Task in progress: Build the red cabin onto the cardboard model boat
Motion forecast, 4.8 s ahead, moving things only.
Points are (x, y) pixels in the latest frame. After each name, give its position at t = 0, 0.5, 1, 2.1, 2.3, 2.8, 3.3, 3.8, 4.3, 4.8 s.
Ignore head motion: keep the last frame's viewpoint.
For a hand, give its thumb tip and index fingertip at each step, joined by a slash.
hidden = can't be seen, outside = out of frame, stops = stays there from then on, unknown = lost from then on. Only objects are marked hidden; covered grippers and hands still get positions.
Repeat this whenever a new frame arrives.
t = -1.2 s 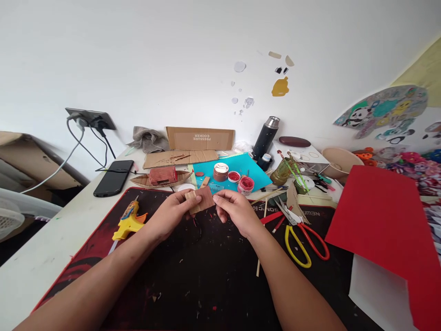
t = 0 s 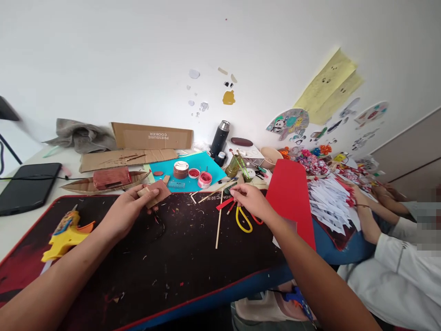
scissors with red and yellow handles: (240, 208) (246, 206) (245, 207) (175, 210) (174, 199) (177, 196) (171, 206) stops
cardboard piece partly painted red: (158, 193) (158, 192) (156, 193) (152, 189) (144, 182) (138, 175) (138, 178) (143, 180) stops
left hand: (163, 188)/(156, 196) (165, 188)/(158, 195) (162, 188)/(156, 196) (155, 184)/(159, 185) (147, 177)/(147, 182) (143, 172)/(138, 184) (144, 174)/(134, 186) (149, 175)/(138, 187) stops
right hand: (231, 190)/(230, 192) (245, 214)/(244, 204) (248, 215)/(245, 207) (169, 207)/(163, 209) (170, 194)/(161, 203) (167, 198)/(162, 202) (158, 214)/(154, 209) stops

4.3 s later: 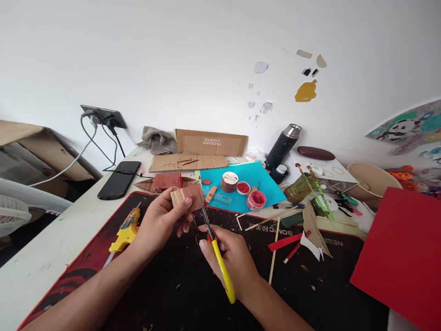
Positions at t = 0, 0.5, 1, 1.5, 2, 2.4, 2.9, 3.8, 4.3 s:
right hand: (196, 243)/(195, 229) (199, 242)/(195, 229) (204, 240)/(196, 232) (207, 241)/(197, 236) (211, 241)/(199, 236) (209, 241)/(199, 236) (195, 248)/(197, 239) (197, 236)/(198, 234) (203, 232)/(202, 245)

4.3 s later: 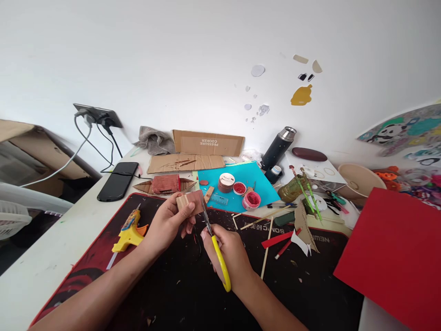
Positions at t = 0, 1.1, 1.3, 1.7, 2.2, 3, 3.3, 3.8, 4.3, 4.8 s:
right hand: (201, 233)/(201, 245) (205, 234)/(208, 247) (203, 233)/(205, 247) (192, 242)/(196, 236) (195, 236)/(198, 238) (203, 231)/(209, 245) (205, 230)/(210, 244) (206, 232)/(208, 245) (204, 234)/(208, 248) (199, 238)/(202, 243)

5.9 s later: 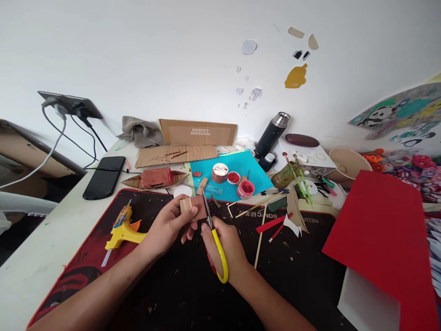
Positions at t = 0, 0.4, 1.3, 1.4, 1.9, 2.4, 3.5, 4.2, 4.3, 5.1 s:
scissors with red and yellow handles: (214, 230) (236, 214) (222, 202) (222, 202) (228, 211) (218, 221) (226, 218) (222, 218) (222, 218) (226, 219)
cardboard piece partly painted red: (194, 208) (184, 198) (180, 199) (180, 199) (202, 225) (205, 227) stops
narrow red cardboard strip: (216, 202) (216, 202) (213, 195) (213, 196) hidden hidden hidden hidden hidden (205, 221)
left hand: (199, 205)/(191, 210) (192, 197)/(184, 201) (186, 196)/(182, 201) (186, 197)/(182, 202) (207, 231)/(196, 231) (205, 214)/(201, 221) (207, 217)/(199, 223) (205, 213)/(198, 225) (206, 214)/(197, 224) (203, 221)/(204, 218)
right hand: (201, 225)/(206, 237) (223, 214)/(225, 217) (221, 205)/(224, 201) (222, 204)/(223, 200) (211, 213)/(221, 212) (203, 225)/(210, 224) (210, 213)/(213, 218) (207, 214)/(211, 220) (207, 214)/(211, 220) (212, 214)/(216, 221)

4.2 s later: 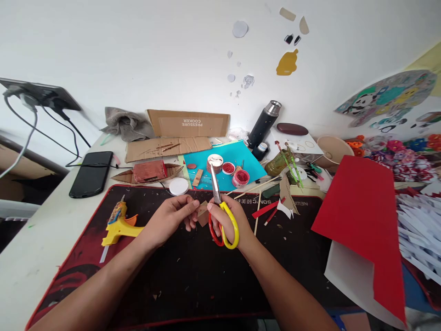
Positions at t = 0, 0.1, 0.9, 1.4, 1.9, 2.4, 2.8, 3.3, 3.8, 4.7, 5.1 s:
scissors with red and yellow handles: (220, 206) (220, 206) (224, 206) (223, 209) (223, 209) (223, 210) (242, 203) (240, 208) (233, 209) stops
cardboard piece partly painted red: (203, 215) (203, 215) (203, 215) (203, 215) (203, 215) (203, 215) (203, 215) (204, 215) (207, 206) (208, 211) (209, 212)
narrow red cardboard strip: hidden hidden (204, 208) (203, 208) (204, 206) (205, 211) (224, 193) (222, 199) (213, 200) (208, 202) (208, 202)
left hand: (204, 202)/(197, 214) (204, 203)/(195, 213) (201, 210)/(202, 208) (203, 209)/(201, 207) (204, 207)/(201, 209) (204, 209)/(201, 207) (201, 206)/(201, 203) (201, 218)/(203, 207) (210, 204)/(206, 194) (215, 206)/(213, 207) (216, 205)/(214, 205)
right hand: (205, 203)/(209, 208) (206, 203)/(209, 208) (210, 202)/(214, 210) (206, 207)/(210, 209) (209, 207)/(211, 209) (207, 210)/(211, 213) (231, 194)/(232, 202) (230, 200)/(230, 207) (220, 202)/(221, 208) (215, 204)/(219, 210) (215, 202)/(219, 209)

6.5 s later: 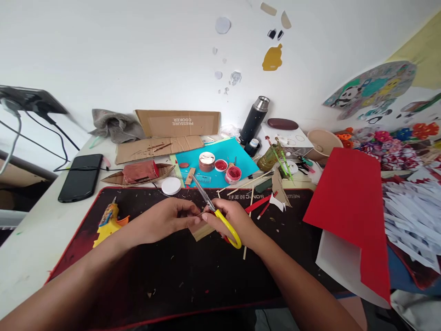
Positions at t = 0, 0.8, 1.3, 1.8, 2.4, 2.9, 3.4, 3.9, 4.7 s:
scissors with red and yellow handles: (216, 212) (224, 193) (216, 200) (212, 202) (212, 202) (222, 197) (221, 204) stops
cardboard piece partly painted red: (202, 228) (201, 199) (198, 201) (197, 201) (198, 202) (201, 199) (207, 218) stops
narrow red cardboard strip: (199, 200) (194, 191) (194, 193) (194, 193) (194, 194) (191, 191) (200, 214) stops
left hand: (203, 220)/(202, 226) (203, 194)/(202, 193) (204, 197)/(204, 196) (205, 199)/(205, 196) (207, 199)/(206, 198) (201, 197)/(198, 197) (205, 212)/(206, 210) (207, 214)/(208, 213) (208, 216)/(209, 216)
right hand: (200, 217)/(204, 216) (207, 190)/(209, 186) (203, 199)/(200, 191) (203, 202)/(198, 193) (201, 202)/(196, 193) (208, 194)/(206, 188) (202, 207)/(203, 201) (202, 210)/(204, 206) (202, 209)/(207, 209)

